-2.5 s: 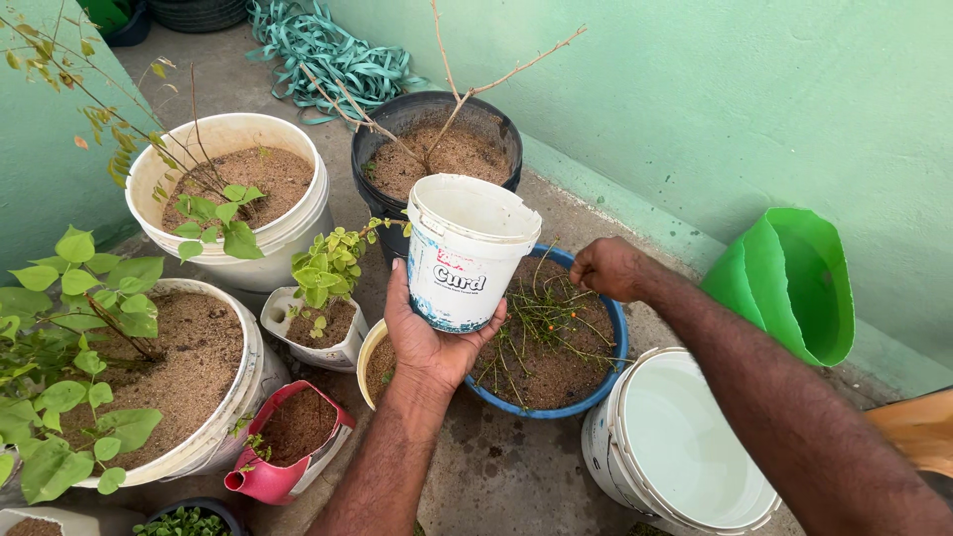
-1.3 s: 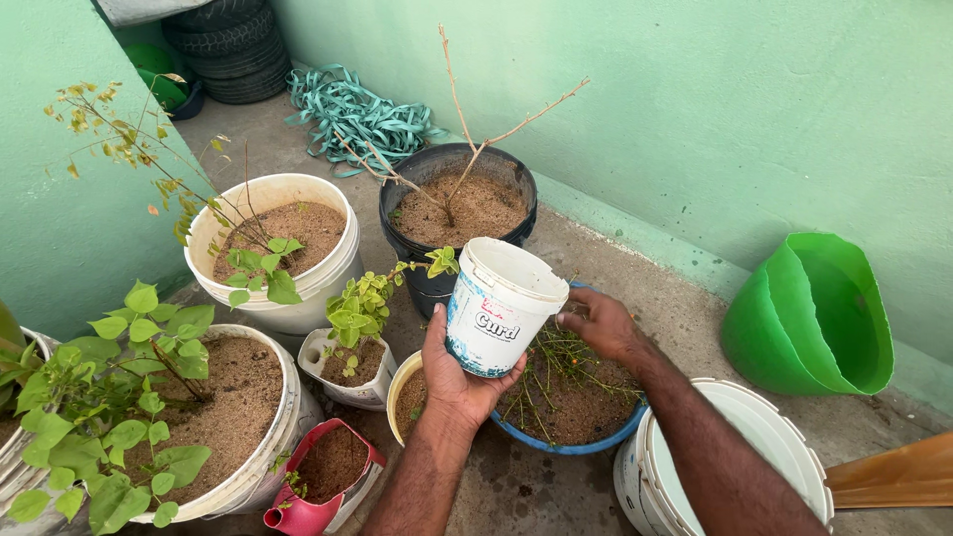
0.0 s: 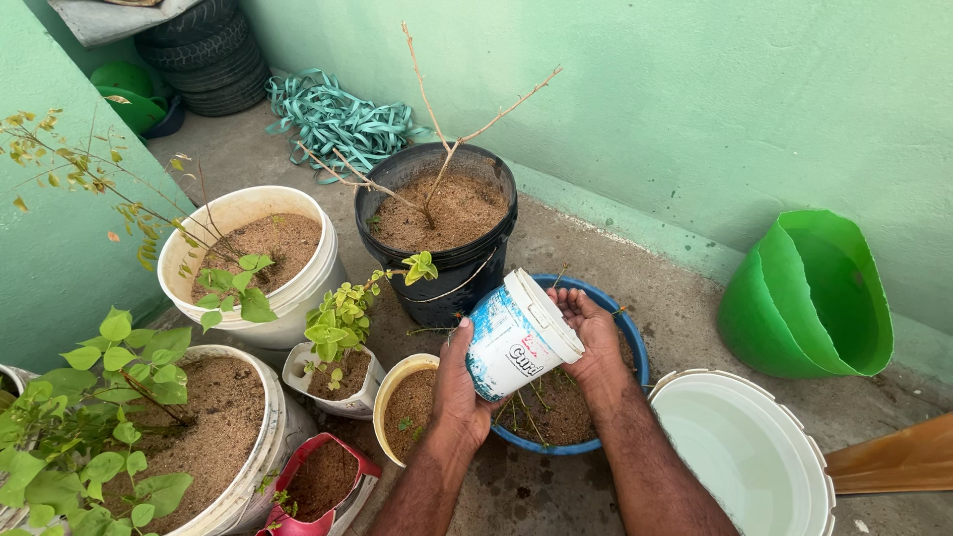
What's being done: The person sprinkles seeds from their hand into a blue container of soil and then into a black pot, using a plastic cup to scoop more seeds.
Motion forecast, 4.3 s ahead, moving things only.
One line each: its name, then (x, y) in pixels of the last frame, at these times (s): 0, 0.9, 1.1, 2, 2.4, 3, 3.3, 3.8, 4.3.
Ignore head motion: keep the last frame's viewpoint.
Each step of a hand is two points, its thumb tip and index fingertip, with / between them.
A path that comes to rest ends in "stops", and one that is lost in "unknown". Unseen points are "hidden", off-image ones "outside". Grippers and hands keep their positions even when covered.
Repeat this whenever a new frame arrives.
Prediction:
white plastic Curd tub: (520, 335) (472, 315) (456, 306) (419, 304) (421, 307) (432, 305) (437, 304) (435, 302) (414, 299)
left hand: (462, 324)/(475, 329) (408, 329)/(456, 314) (389, 326)/(439, 306) (350, 333)/(401, 303) (353, 337)/(403, 308) (364, 333)/(416, 307) (369, 331)/(419, 305) (367, 328)/(415, 303) (345, 325)/(393, 298)
right hand: (579, 291)/(568, 293) (617, 227)/(610, 222) (643, 209)/(633, 206) (514, 248)/(507, 269) (601, 230)/(607, 253) (573, 227)/(569, 215) (590, 246)/(578, 239) (594, 247)/(575, 247) (617, 390)/(614, 347)

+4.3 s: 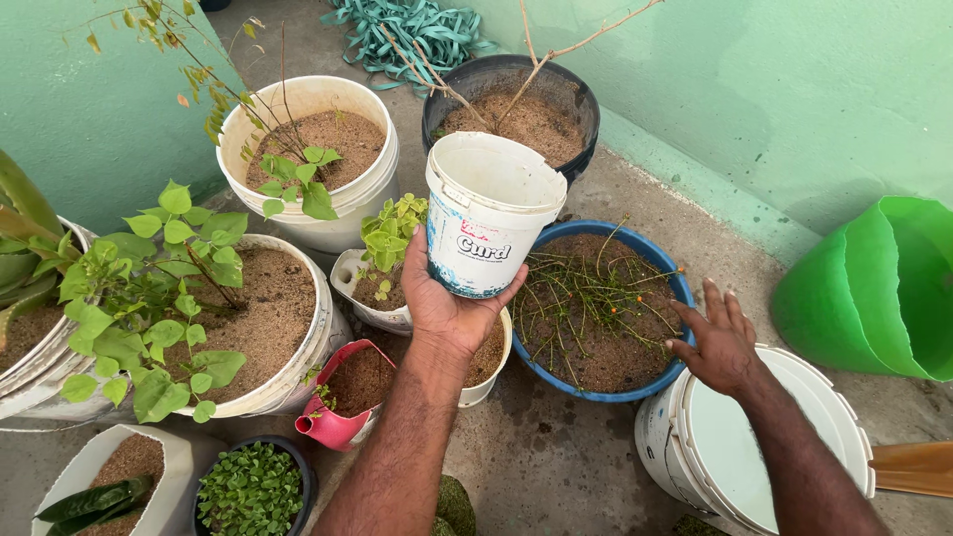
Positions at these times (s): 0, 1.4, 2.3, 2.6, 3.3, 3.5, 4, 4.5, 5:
white plastic Curd tub: (488, 214) (540, 260) (578, 299) (584, 299) (571, 264) (559, 255) (524, 244) (528, 245) (538, 246)
left hand: (415, 230)/(464, 211) (473, 259)/(515, 254) (528, 280)/(544, 285) (536, 280)/(541, 281) (507, 259)/(552, 257) (492, 253)/(534, 248) (459, 249)/(504, 240) (461, 249)/(507, 238) (470, 249)/(515, 239)
right hand: (663, 346)/(668, 303) (629, 289)/(631, 259) (655, 269)/(643, 275) (653, 271)/(644, 276) (675, 215)/(667, 217) (666, 180)/(654, 182) (605, 189)/(604, 169) (702, 217)/(690, 205) (661, 229)/(650, 225)

